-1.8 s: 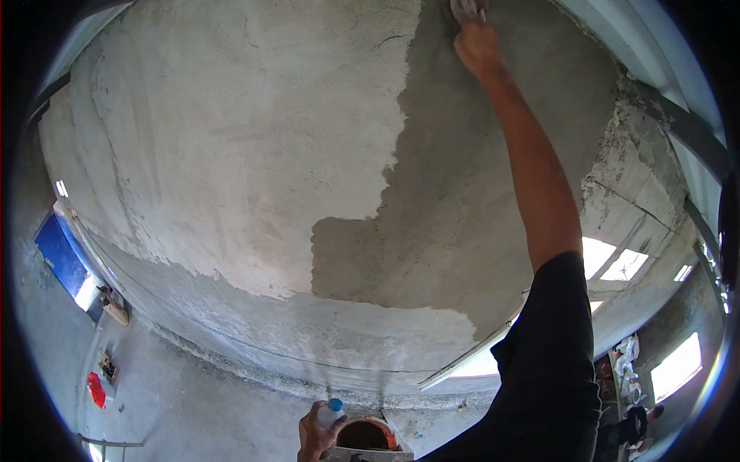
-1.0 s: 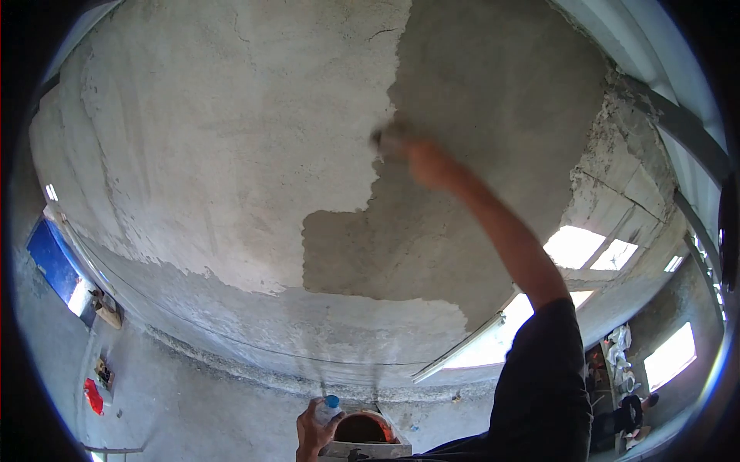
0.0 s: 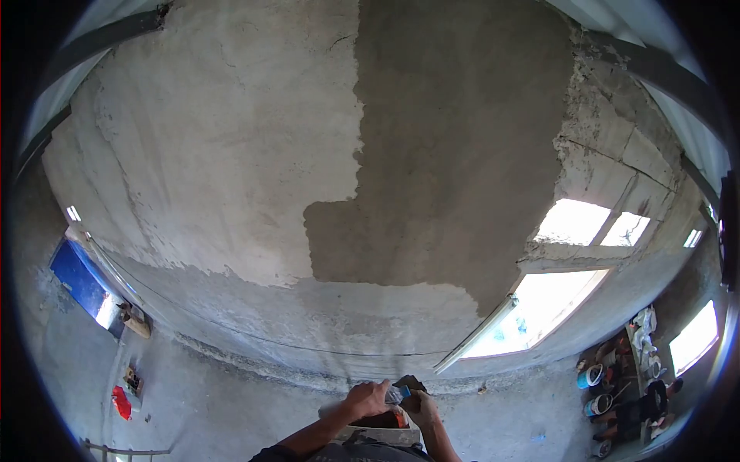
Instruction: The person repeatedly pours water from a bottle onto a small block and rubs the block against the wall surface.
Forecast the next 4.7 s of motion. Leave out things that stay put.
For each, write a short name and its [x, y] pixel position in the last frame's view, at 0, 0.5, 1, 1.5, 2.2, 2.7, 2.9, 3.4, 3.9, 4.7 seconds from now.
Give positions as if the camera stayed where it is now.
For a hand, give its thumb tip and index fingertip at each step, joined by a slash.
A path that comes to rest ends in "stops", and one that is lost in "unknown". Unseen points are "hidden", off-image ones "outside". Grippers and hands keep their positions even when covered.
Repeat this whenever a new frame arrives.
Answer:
clear plastic water bottle with blue cap: [391, 396] [412, 376] [420, 368] [396, 358] [363, 376] [327, 381] [326, 384] [329, 384] [333, 387] [337, 386]
small brown sponge block: [409, 389] [428, 372] [434, 375] [462, 393] [442, 414] [464, 135] [438, 93] [437, 92] [446, 103] [445, 120]
left hand: [400, 408]/[385, 385] [403, 381]/[408, 363] [418, 379]/[416, 360] [411, 369]/[399, 349] [380, 382]/[365, 366] [346, 385]/[329, 373] [344, 387]/[328, 376] [346, 387]/[330, 377] [350, 390]/[334, 380] [354, 391]/[337, 377]
right hand: [414, 390]/[406, 388] [434, 375]/[425, 370] [437, 375]/[429, 371] [457, 387]/[455, 391] [437, 407]/[437, 406] [460, 151]/[463, 128] [427, 119]/[429, 89] [437, 110]/[434, 83] [444, 125]/[442, 95] [437, 147]/[436, 115]

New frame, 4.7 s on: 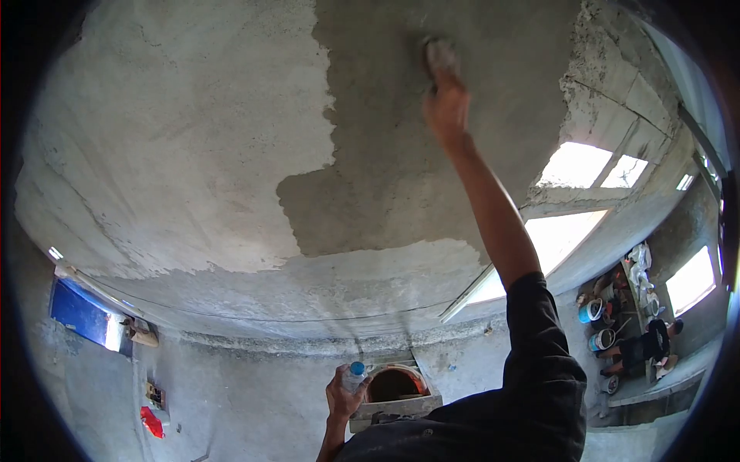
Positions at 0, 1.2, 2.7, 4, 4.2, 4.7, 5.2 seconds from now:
small brown sponge block: [436, 59] [430, 50] [449, 46] [393, 124] [464, 24] [435, 53] [424, 89]
right hand: [428, 91]/[425, 53] [427, 72]/[426, 47] [447, 67]/[441, 33] [412, 135]/[383, 117] [453, 56]/[449, 19] [439, 95]/[427, 62] [433, 115]/[413, 88]

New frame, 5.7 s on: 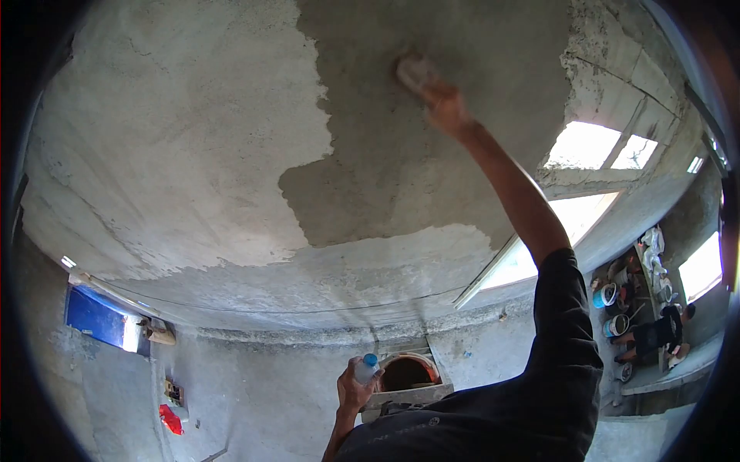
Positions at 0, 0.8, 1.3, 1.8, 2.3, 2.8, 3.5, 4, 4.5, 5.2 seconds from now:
clear plastic water bottle with blue cap: [365, 370] [364, 371] [360, 372] [360, 368] [399, 361] [391, 361] [402, 335] [408, 337] [403, 328] [337, 348]
small brown sponge block: [413, 73] outside outside [401, 302] [431, 365] [442, 344] [431, 325] [427, 327] [427, 326] [484, 264]
left hand: [383, 372]/[363, 361] [381, 373]/[362, 362] [378, 373]/[357, 363] [379, 371]/[355, 361] [407, 371]/[388, 350] [403, 358]/[386, 342] [407, 349]/[398, 326] [405, 350]/[403, 325] [405, 339]/[399, 316] [354, 350]/[336, 338]
right hand: [426, 97]/[401, 71] [390, 22]/outside [407, 19]/outside [400, 300]/[392, 288] [429, 363]/[429, 358] [444, 343]/[441, 336] [438, 325]/[427, 318] [433, 324]/[425, 321] [429, 321]/[421, 317] [479, 268]/[482, 259]

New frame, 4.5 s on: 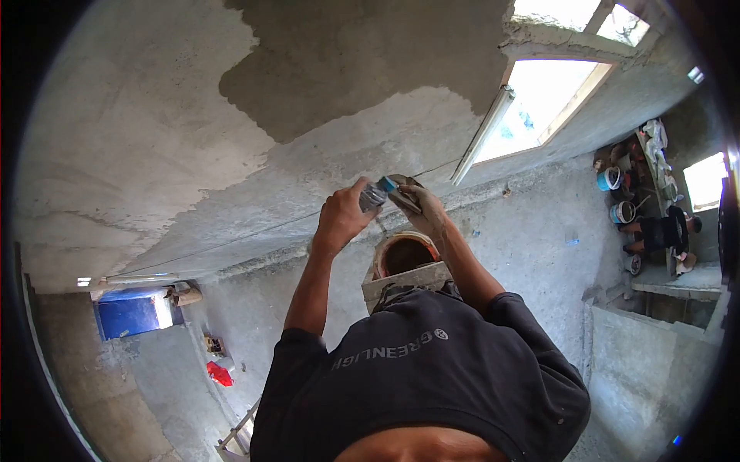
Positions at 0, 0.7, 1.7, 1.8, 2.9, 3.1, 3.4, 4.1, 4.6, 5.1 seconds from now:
clear plastic water bottle with blue cap: [372, 196] [313, 233] [327, 238] [327, 237] [316, 250] [317, 248] [316, 245] [318, 249] stops
small brown sponge block: [404, 193] [455, 119] [441, 185] [431, 145] outside outside outside outside outside outside
left hand: [377, 208]/[366, 184] [330, 231]/[310, 223] [341, 237]/[321, 229] [341, 237]/[320, 228] [329, 248]/[311, 244] [331, 246]/[313, 242] [332, 241]/[311, 237] [333, 246]/[314, 242] stops
right hand: [405, 187]/[396, 184] [449, 124]/[452, 115] [442, 178]/[439, 173] [432, 134]/[432, 127] outside outside outside outside outside outside

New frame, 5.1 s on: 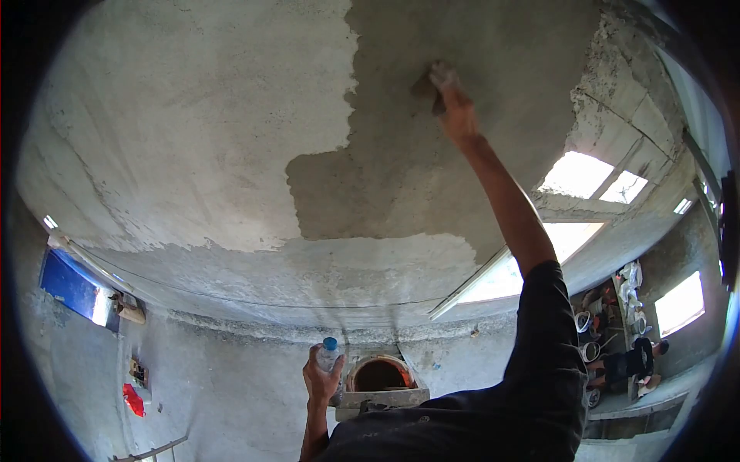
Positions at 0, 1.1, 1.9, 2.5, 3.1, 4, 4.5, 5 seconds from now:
small brown sponge block: [434, 85] [397, 91] [464, 31] [447, 76] [443, 3] [432, 28] [394, 64] [397, 57]
right hand: [446, 92]/[431, 68] [416, 98]/[402, 75] [465, 58]/[473, 33] [448, 105]/[448, 79] [444, 27]/outside [438, 51]/[433, 14] [409, 85]/[392, 58] [409, 75]/[401, 44]

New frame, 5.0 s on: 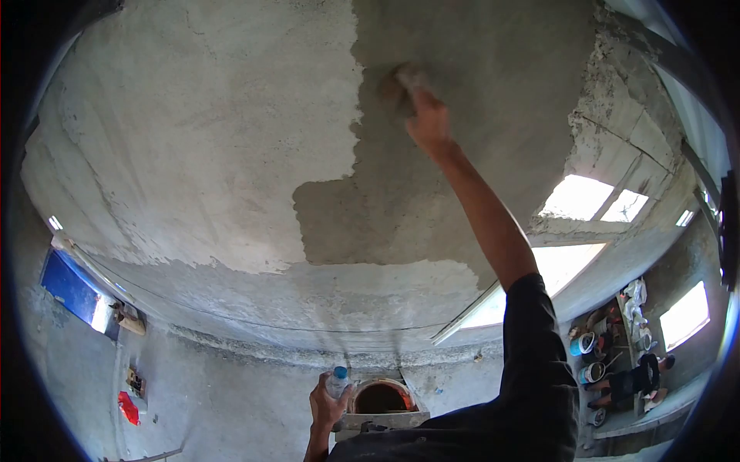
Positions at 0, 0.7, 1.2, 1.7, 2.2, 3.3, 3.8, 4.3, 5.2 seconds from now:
small brown sponge block: [400, 89] [424, 53] [406, 49] [375, 63] [356, 95] [369, 136] [357, 125] [431, 90] [376, 281]
right hand: [412, 107]/[404, 76] [410, 71]/[426, 40] [405, 64]/[415, 33] [395, 81]/[390, 49] [380, 105]/[363, 77] [388, 137]/[376, 114] [383, 133]/[369, 109] [432, 119]/[428, 97] [378, 285]/[373, 273]

